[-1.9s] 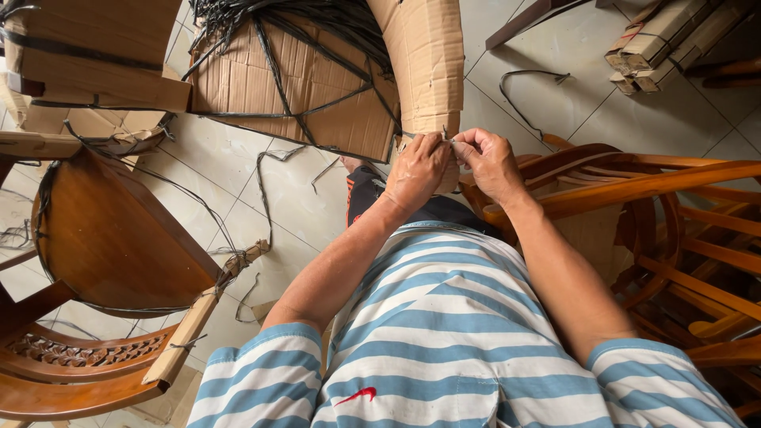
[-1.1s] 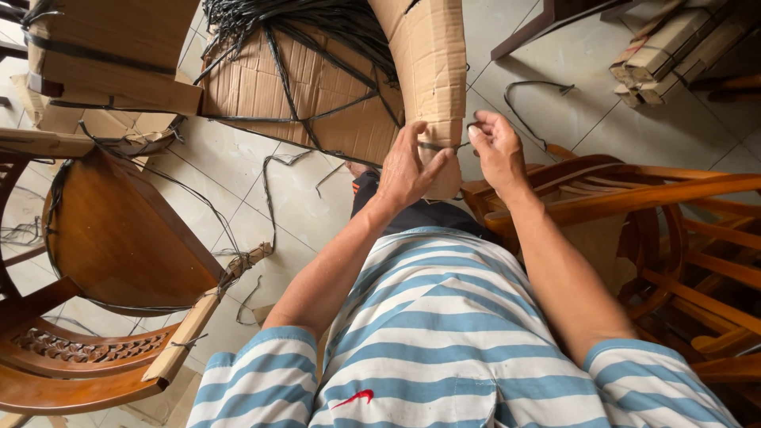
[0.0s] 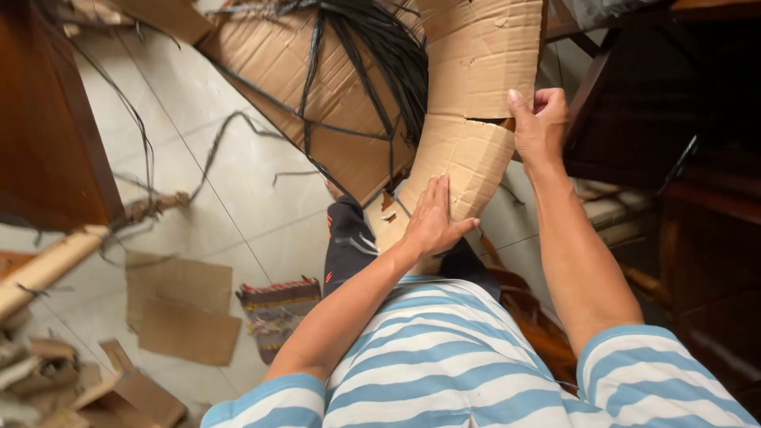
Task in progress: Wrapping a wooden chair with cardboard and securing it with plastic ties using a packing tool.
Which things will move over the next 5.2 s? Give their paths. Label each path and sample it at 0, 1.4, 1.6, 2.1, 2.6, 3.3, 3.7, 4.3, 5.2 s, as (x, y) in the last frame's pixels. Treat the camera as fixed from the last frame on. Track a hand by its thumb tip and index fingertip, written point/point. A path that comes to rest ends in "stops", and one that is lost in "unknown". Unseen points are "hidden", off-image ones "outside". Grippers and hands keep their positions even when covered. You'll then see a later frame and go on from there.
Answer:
dark gray plastic tie: hidden hidden hidden (376, 63) (438, 142) (490, 176) (477, 191) (462, 201) (502, 193)
long creased cardboard sheet: (471, 119) (468, 104) (476, 96) (477, 108) (473, 115) (482, 111) (485, 122) (490, 122) (495, 117)
left hand: (481, 222)/(446, 172) (440, 162)/(425, 162) (431, 151)/(421, 153) (431, 154)/(424, 146) (415, 144)/(407, 138) (457, 136)/(436, 144) (442, 129)/(429, 141) (459, 105)/(446, 137) (500, 190)/(504, 175)
right hand: (515, 93)/(534, 95) (426, 109)/(431, 108) (416, 107)/(431, 101) (374, 55)/(380, 52) (475, 153)/(471, 155) (524, 187)/(519, 200) (508, 201)/(507, 186) (492, 189)/(489, 184) (508, 204)/(517, 207)

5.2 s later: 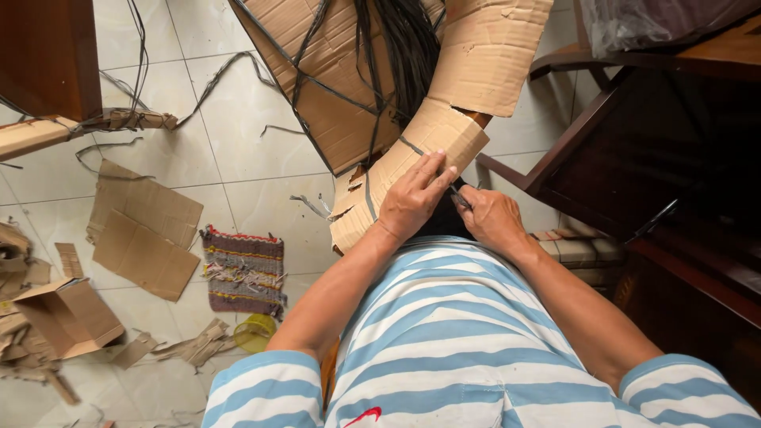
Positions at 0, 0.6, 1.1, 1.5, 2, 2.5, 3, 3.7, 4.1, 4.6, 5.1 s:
dark gray plastic tie: (452, 188) (446, 165) (441, 169) (442, 177) (444, 171) (447, 175) (449, 168) (441, 179) (433, 176) (439, 178) (433, 181)
left hand: (447, 182)/(453, 167) (449, 174)/(450, 169) (449, 184)/(450, 179) (449, 181)/(447, 182) (445, 177)/(445, 178) (443, 168)/(441, 174) (442, 166)/(441, 172) (436, 162)/(436, 159) (427, 160)/(421, 148) (438, 179)/(434, 179) (452, 211)/(443, 214)
right hand: (457, 203)/(466, 209) (459, 200)/(464, 203) (443, 183)/(450, 186) (442, 184)/(442, 178) (450, 183)/(444, 173) (460, 180)/(457, 177) (466, 189)/(472, 169) (437, 185)/(438, 176) (437, 184)/(435, 183) (445, 180)/(442, 182) (446, 187)/(447, 193)

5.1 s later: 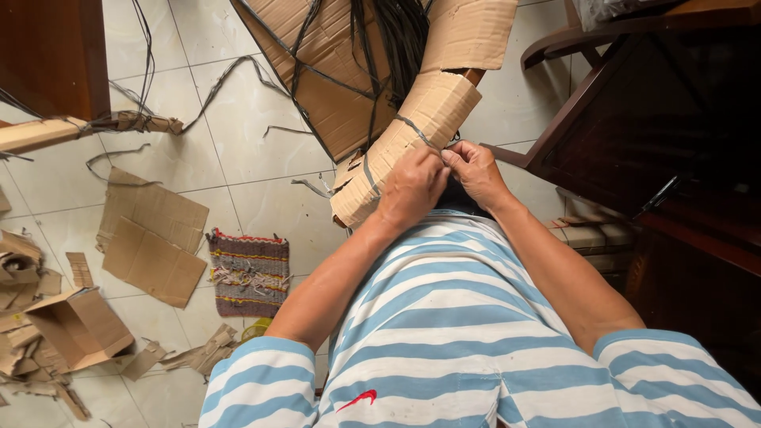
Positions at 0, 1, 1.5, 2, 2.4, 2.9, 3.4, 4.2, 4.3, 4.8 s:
dark gray plastic tie: (428, 143) (439, 152) (447, 147) (446, 148) (439, 149) (440, 150) (438, 148) (445, 152) (446, 153) (435, 149)
left hand: (448, 167)/(439, 171) (429, 136)/(435, 140) (450, 138)/(440, 140) (445, 145)/(449, 135) (452, 155)/(455, 147) (448, 152)/(454, 149) (442, 147)/(444, 143) (442, 157)/(424, 135) (441, 158)/(426, 135) (438, 159)/(421, 141)
right hand: (442, 151)/(443, 158) (451, 154)/(447, 158) (454, 151)/(454, 152) (455, 152)/(459, 153) (454, 149)/(460, 151) (454, 150)/(450, 144) (456, 148)/(451, 149) (455, 160)/(444, 153) (455, 157)/(444, 155) (445, 157)/(441, 153)

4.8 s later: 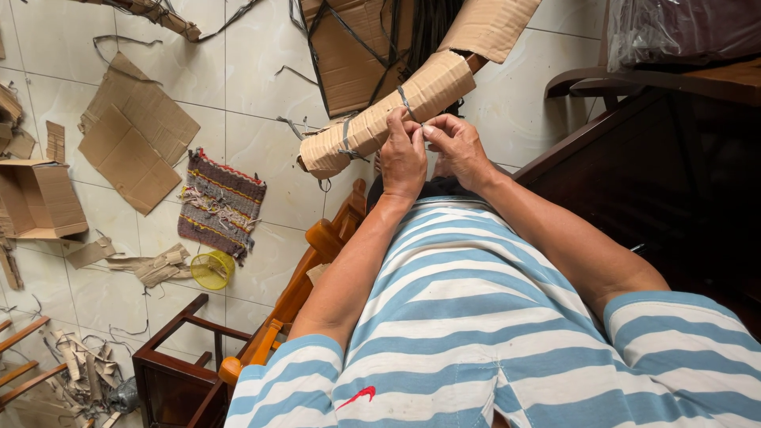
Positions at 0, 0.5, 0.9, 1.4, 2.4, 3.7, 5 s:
left hand: (418, 134)/(406, 108) (423, 133)/(427, 121) (419, 147)/(418, 136) (422, 141)/(417, 137) (419, 140)/(424, 147) (403, 148)/(407, 150) (430, 135)/(418, 136)
right hand: (422, 130)/(421, 127) (432, 134)/(428, 127) (424, 131)/(424, 138) (433, 127)/(430, 135) (429, 125)/(428, 141) (445, 120)/(444, 128) (436, 128)/(429, 125)

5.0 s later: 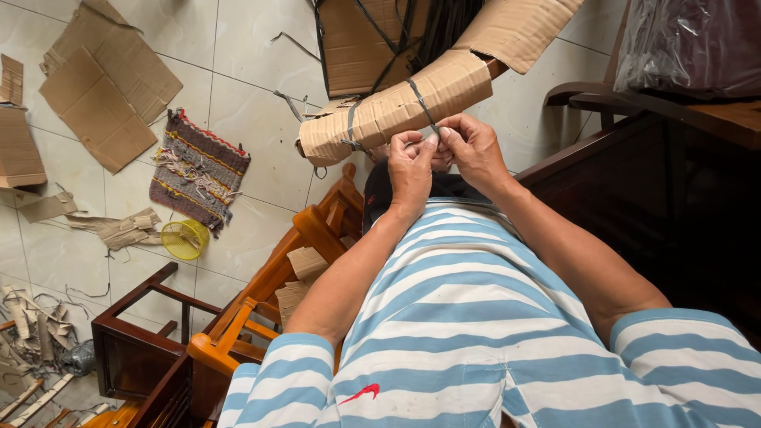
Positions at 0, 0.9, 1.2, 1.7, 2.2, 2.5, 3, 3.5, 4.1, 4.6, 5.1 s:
dark gray plastic tie: (433, 125) (437, 126) (444, 123) (447, 123) (446, 122) (438, 127) (503, 177) (442, 115) (375, 46) (464, 116) (448, 98)
long creased cardboard sheet: (479, 52) (479, 52) (479, 52) (479, 52) (479, 52) (479, 52) (480, 32) (474, 76) (478, 48) stops
left hand: (437, 136)/(425, 135) (437, 136)/(435, 128) (445, 130)/(441, 127) (445, 139)/(444, 129) (440, 126)/(445, 124) (438, 131)/(440, 93) (400, 63)/(408, 58) (400, 76)/(398, 94) outside (436, 36)/(437, 43) (452, 88)/(462, 82)
right hand: (444, 129)/(438, 125) (458, 135)/(450, 128) (455, 123)/(450, 113) (458, 108)/(454, 101) (453, 109)/(448, 101) (446, 113)/(441, 104) (508, 185)/(504, 199) (435, 168)/(440, 183) (435, 162)/(436, 175) (475, 141)/(472, 151) (452, 106)/(458, 113)

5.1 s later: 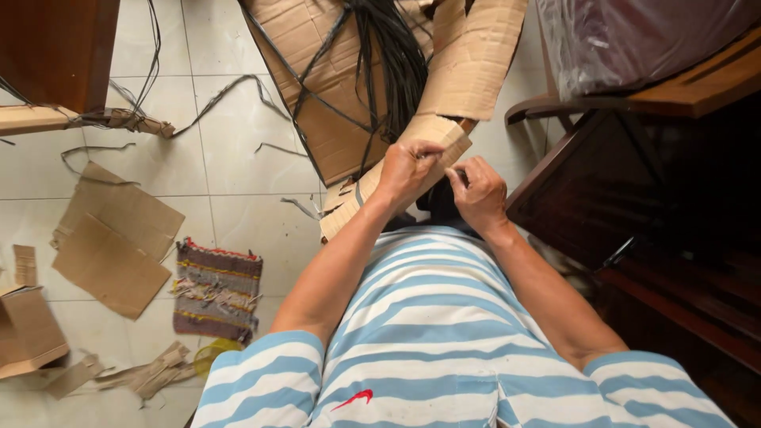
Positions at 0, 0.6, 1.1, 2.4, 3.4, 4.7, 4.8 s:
dark gray plastic tie: (440, 162) (436, 160) (443, 157) (430, 157) (427, 160) (425, 154) (425, 153)
left hand: (439, 153)/(445, 146) (444, 170)/(443, 165) (441, 154)/(440, 163) (415, 165)/(417, 148) (431, 165)/(426, 160) stops
right hand: (447, 168)/(454, 172) (440, 157)/(451, 161) (440, 166)/(443, 155) (433, 155)/(439, 151) (436, 161)/(434, 166) (437, 158)/(435, 157) (438, 158)/(434, 157)

